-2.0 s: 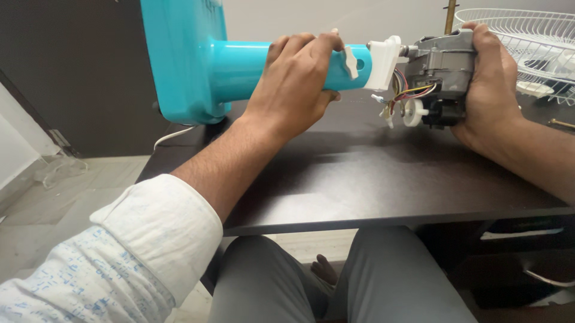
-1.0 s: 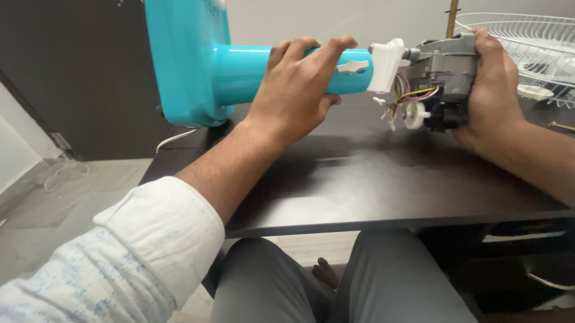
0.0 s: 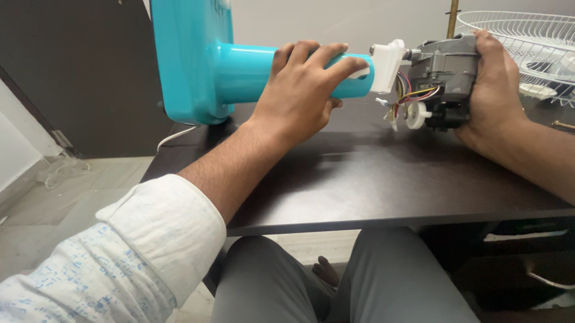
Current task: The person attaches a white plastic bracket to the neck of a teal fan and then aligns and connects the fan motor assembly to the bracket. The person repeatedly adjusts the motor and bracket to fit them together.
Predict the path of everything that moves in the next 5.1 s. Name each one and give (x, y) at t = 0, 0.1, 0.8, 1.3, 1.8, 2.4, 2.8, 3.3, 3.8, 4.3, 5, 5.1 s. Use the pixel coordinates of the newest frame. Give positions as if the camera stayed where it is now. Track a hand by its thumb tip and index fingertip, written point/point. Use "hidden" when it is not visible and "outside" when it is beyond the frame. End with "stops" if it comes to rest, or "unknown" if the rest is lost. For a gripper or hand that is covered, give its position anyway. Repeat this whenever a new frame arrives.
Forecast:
left hand: (332, 102)/(364, 59) (332, 100)/(359, 49) (335, 101)/(348, 51) (333, 99)/(365, 77) (334, 101)/(357, 56) (335, 99)/(359, 51) (335, 99)/(351, 51) (334, 99)/(364, 75) (332, 99)/(360, 60) (333, 97)/(340, 50) (334, 102)/(352, 56) (333, 102)/(350, 51)

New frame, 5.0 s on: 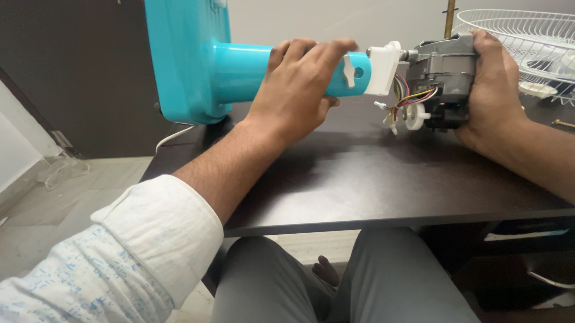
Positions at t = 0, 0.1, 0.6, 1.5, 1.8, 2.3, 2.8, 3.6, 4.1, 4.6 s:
left hand: (332, 102)/(348, 56) (330, 102)/(346, 50) (331, 98)/(360, 47) (330, 104)/(348, 64) (329, 100)/(357, 56) (331, 101)/(343, 55) (331, 99)/(354, 53) (335, 104)/(335, 68) (331, 100)/(349, 51) (333, 102)/(349, 58)

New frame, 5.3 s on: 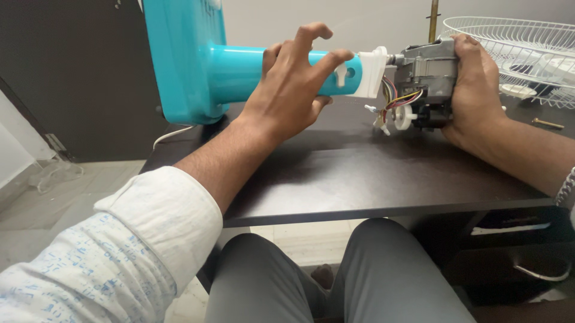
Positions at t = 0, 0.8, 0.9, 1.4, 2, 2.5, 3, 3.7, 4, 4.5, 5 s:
left hand: (325, 100)/(346, 60) (326, 102)/(333, 61) (326, 102)/(328, 71) (323, 102)/(349, 60) (325, 99)/(346, 79) (327, 100)/(329, 81) (328, 100)/(332, 62) (323, 97)/(353, 79) (325, 103)/(331, 65) (323, 101)/(345, 64) (325, 102)/(338, 86)

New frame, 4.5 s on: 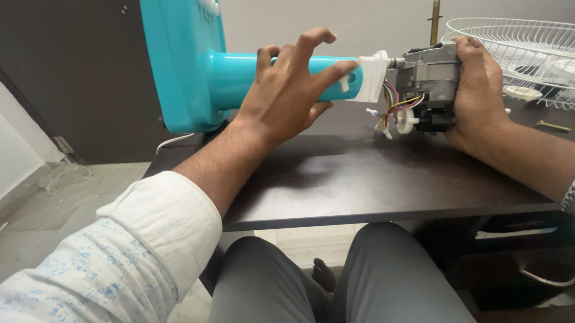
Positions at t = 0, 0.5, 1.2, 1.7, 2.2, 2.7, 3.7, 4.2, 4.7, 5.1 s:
left hand: (326, 105)/(347, 68) (328, 106)/(341, 90) (332, 103)/(332, 67) (331, 102)/(334, 71) (331, 104)/(343, 72) (331, 107)/(356, 62) (334, 107)/(343, 55) (333, 109)/(343, 59) (333, 109)/(337, 61) (332, 109)/(336, 67)
right hand: (461, 39)/(449, 45) (464, 38)/(447, 43) (467, 38)/(451, 43) (468, 38)/(452, 41) (470, 39)/(454, 42) (467, 40)/(450, 40) (468, 38)/(449, 45) (466, 41)/(446, 48) (452, 48)/(434, 50) (468, 43)/(442, 46)

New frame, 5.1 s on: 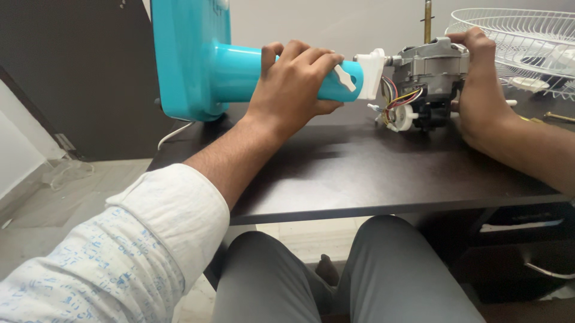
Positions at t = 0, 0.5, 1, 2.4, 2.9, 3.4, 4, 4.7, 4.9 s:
brass bolt: (561, 118) (549, 117) (543, 117) (352, 87) (351, 81) (351, 82) hidden hidden hidden
right hand: (472, 35)/(446, 39) (494, 47)/(486, 57) (555, 128)/(547, 118) (364, 93)/(365, 83) (358, 86)/(359, 76) (363, 87)/(357, 82) (358, 81)/(367, 59) (416, 79)/(463, 28) (385, 97)/(396, 39)

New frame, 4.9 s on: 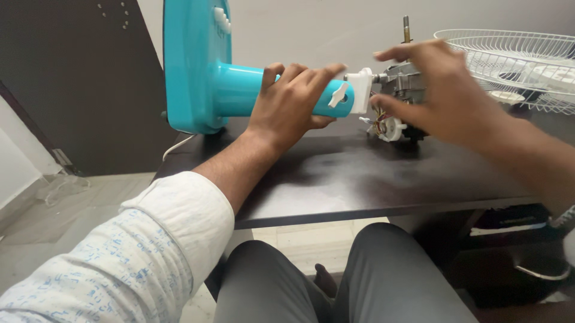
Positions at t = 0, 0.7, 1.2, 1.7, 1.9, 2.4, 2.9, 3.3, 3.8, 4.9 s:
left hand: (328, 117)/(336, 69) (330, 117)/(331, 64) (331, 113)/(329, 63) (332, 117)/(324, 67) (332, 118)/(323, 69) (333, 116)/(322, 70) stops
right hand: (377, 108)/(385, 57) (383, 99)/(427, 39) (377, 116)/(416, 44) (346, 116)/(331, 80) (341, 116)/(339, 80) (343, 109)/(366, 76) (342, 107)/(367, 73) (329, 113)/(356, 74) (334, 101)/(334, 77) (341, 111)/(342, 82)

